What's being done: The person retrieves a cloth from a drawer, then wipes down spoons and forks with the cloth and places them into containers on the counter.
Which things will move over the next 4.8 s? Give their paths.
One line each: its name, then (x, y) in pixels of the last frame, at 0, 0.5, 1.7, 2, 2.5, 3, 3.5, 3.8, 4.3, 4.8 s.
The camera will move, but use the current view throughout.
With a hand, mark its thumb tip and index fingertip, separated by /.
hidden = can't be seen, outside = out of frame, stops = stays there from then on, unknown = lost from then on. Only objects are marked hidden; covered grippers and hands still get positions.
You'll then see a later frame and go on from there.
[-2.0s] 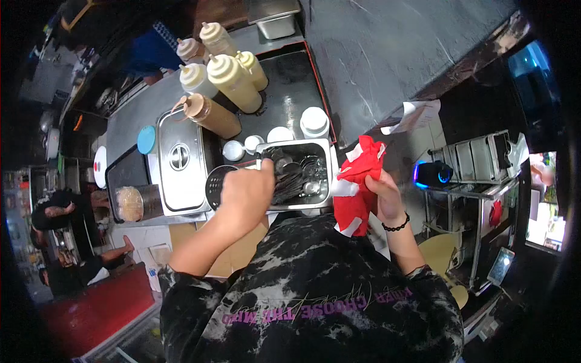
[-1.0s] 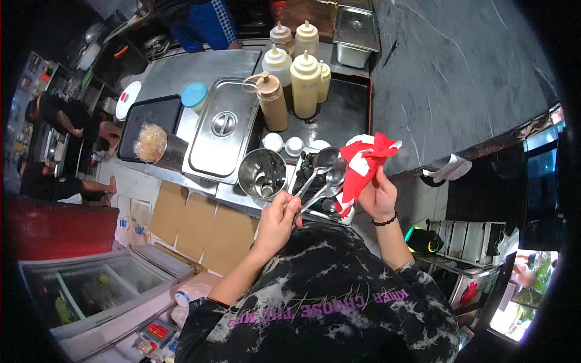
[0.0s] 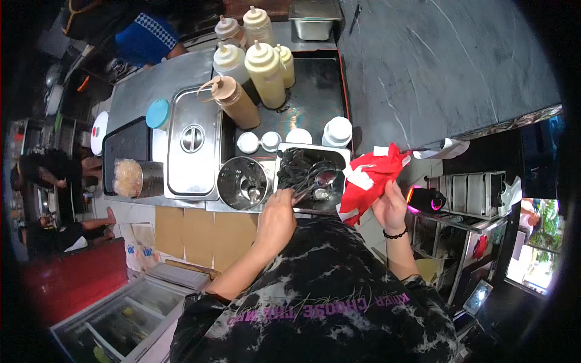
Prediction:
red and white cloth: (369, 179) (358, 180) (279, 191) (289, 198) (305, 185) (291, 207) (301, 179) (316, 175) (305, 179) (301, 202)
bunch of metal spoons: (312, 183) (309, 168) hidden hidden (285, 222) (271, 229) (268, 220) (258, 195) (266, 192) (269, 196)
left hand: (291, 202)/(291, 194) (288, 198)/(287, 192) (285, 213)/(292, 203) (271, 210)/(280, 209) (271, 231)/(275, 228) (265, 229)/(271, 230) (254, 227)/(257, 229) (233, 205)/(239, 207) (255, 209)/(253, 204) (269, 214)/(272, 212)
right hand: (392, 179)/(377, 163) (380, 181)/(371, 161) (285, 185)/(289, 171) (294, 186)/(293, 175) (311, 187)/(291, 173) (279, 187)/(281, 209) (314, 164)/(305, 146) (335, 151)/(307, 156) (326, 162)/(301, 152) (290, 203)/(297, 183)

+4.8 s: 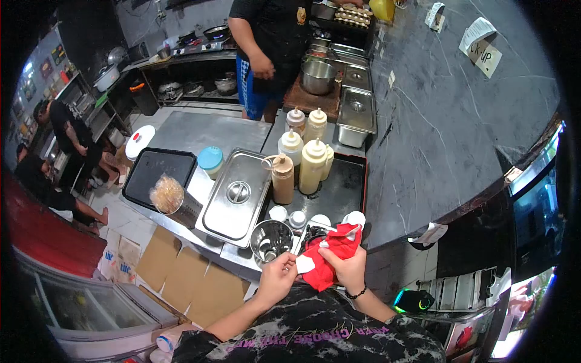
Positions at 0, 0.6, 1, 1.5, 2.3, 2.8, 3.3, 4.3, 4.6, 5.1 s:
red and white cloth: (329, 254) (350, 259) (355, 258) (311, 262) (362, 242) (368, 275) (393, 291) (381, 279) (369, 265) (352, 237)
bunch of metal spoons: (300, 250) (316, 251) (320, 253) (294, 256) (268, 248) hidden hidden hidden hidden hidden
bunch of metal cutlery: hidden hidden hidden hidden hidden hidden hidden (325, 245) (339, 256) (332, 260)
left hand: (297, 263)/(299, 262) (309, 263)/(308, 264) (314, 269)/(305, 269) (306, 278)/(297, 273) (255, 241)/(255, 240) (297, 230)/(304, 225) (329, 254)/(325, 250) (314, 243)/(307, 241) (328, 264)/(326, 274) (331, 267)/(329, 269)
right hand: (321, 253)/(328, 241) (351, 251)/(356, 245) (366, 247)/(362, 239) (319, 260)/(313, 251) (377, 235)/(376, 227) (383, 267)/(368, 259) (396, 277)/(386, 269) (384, 266)/(373, 267) (373, 260)/(374, 246) (354, 237)/(359, 230)

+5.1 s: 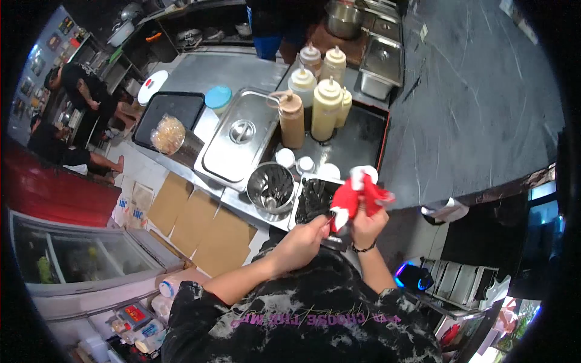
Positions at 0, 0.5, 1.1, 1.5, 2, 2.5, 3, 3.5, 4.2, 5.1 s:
red and white cloth: (357, 195) (352, 233) (375, 228) (360, 258) (376, 264) (385, 258) (382, 252) (362, 228) (370, 232) (386, 239)
bunch of metal cutlery: (330, 219) (311, 240) (255, 186) hidden hidden hidden hidden hidden hidden hidden
bunch of metal forks: hidden hidden hidden hidden hidden (306, 193) (339, 194) (341, 217) hidden hidden
left hand: (326, 227)/(324, 229) (301, 238)/(299, 246) (243, 195)/(244, 186) (308, 193)/(318, 184) (328, 211)/(327, 208) (326, 210)/(321, 202) (321, 197)/(321, 192) (327, 229)/(324, 225) (314, 219)/(319, 212) (328, 208)/(327, 204)
right hand: (360, 196)/(367, 188) (348, 203)/(340, 225) (394, 203)/(369, 201) (372, 237)/(354, 232) (388, 245)/(374, 238) (393, 236)/(375, 233) (386, 226)/(368, 229) (380, 200)/(357, 192) (384, 220)/(382, 207) (387, 235)/(385, 218)

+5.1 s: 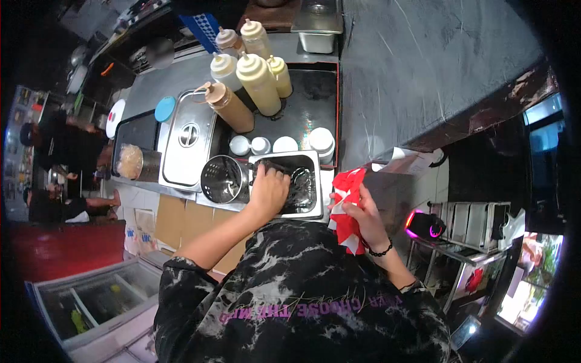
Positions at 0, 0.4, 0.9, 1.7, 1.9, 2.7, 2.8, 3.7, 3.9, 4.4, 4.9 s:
red and white cloth: (347, 207) (336, 208) (340, 214) (335, 211) (337, 204) (337, 203) (338, 207) (338, 206) (336, 207) (330, 203) (265, 165)
bunch of metal spoons: hidden hidden hidden hidden hidden hidden hidden (265, 174) (267, 184) (281, 202) (255, 195)
left hand: (282, 186)/(280, 181) (284, 181)/(281, 176) (288, 179)/(280, 175) (278, 179)/(273, 181) (268, 187)/(264, 182) (276, 191)/(274, 189) (284, 184)/(283, 182) (244, 187)/(240, 188) (237, 202)/(230, 201) (263, 216)/(257, 218) (266, 222)/(267, 224)
right hand: (344, 204)/(342, 183) (336, 203)/(329, 183) (339, 202)/(330, 183) (334, 199)/(324, 182) (338, 198)/(329, 180) (341, 194)/(331, 180) (342, 197)/(331, 184) (341, 197)/(330, 185) (341, 198)/(330, 183) (336, 190)/(324, 176) (272, 116)/(233, 131)

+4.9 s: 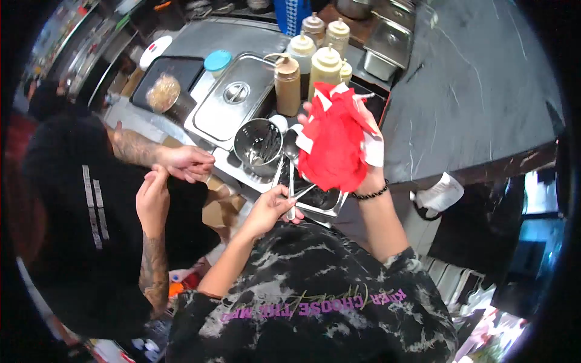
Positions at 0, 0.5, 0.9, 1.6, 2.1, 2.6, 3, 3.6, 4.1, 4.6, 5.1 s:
red and white cloth: (336, 138) (272, 113) (294, 108) (346, 144) (346, 119) (275, 123) (218, 142) (219, 166) (306, 196) (362, 221) (369, 219)
bunch of metal spoons: (291, 168) (269, 172) (287, 174) (321, 180) (326, 151) (302, 103) (208, 115) (198, 81) hidden hidden hidden
left hand: (291, 197)/(291, 199) (281, 199)/(279, 202) (288, 194)/(282, 193) (319, 189)/(308, 191) (319, 168)/(312, 174) (270, 152)/(262, 166) (214, 121)/(227, 112) (205, 91)/(212, 104) (249, 139)/(247, 139) (306, 168)/(302, 166) (305, 162)/(300, 158)
right hand: (360, 102)/(322, 98) (298, 79)/(268, 75) (324, 79)/(296, 72) (340, 147)/(355, 123) (371, 102)/(352, 105) (284, 113)/(279, 116) (213, 139)/(221, 133) (220, 164)/(225, 159) (307, 192)/(314, 192) (384, 207)/(361, 198) (386, 200)/(366, 199)

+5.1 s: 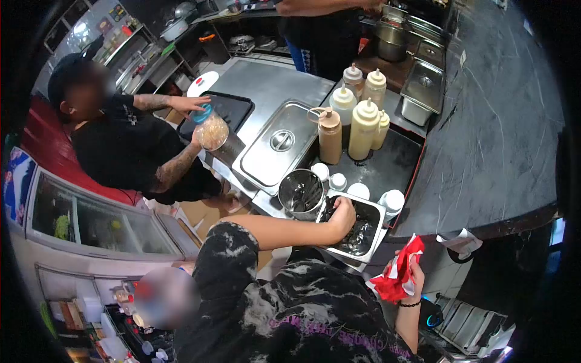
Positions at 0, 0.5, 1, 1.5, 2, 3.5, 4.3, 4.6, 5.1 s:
red and white cloth: (399, 271) (390, 266) (380, 248) (381, 240) (386, 253) (372, 216) (347, 182) (295, 201) (327, 163)
bunch of metal forks and spoons: hidden (343, 219) (345, 223) (348, 222) (346, 226) (339, 208) (299, 217) (286, 214) (293, 185)
left hand: (344, 214)/(340, 209) (321, 218)/(317, 214) (324, 237)/(325, 241) (325, 230)/(324, 226) (333, 231)/(329, 223) (325, 232)/(322, 227) (282, 239)/(281, 233) (274, 230)/(278, 223) (281, 212)/(286, 199)
right hand: (416, 255)/(398, 253) (404, 255)/(390, 250) (394, 236)/(386, 227) (393, 234)/(393, 224) (395, 251)/(397, 243) (375, 220)/(383, 196) (376, 169)/(359, 158) (294, 203)/(295, 190) (339, 144)/(334, 141)

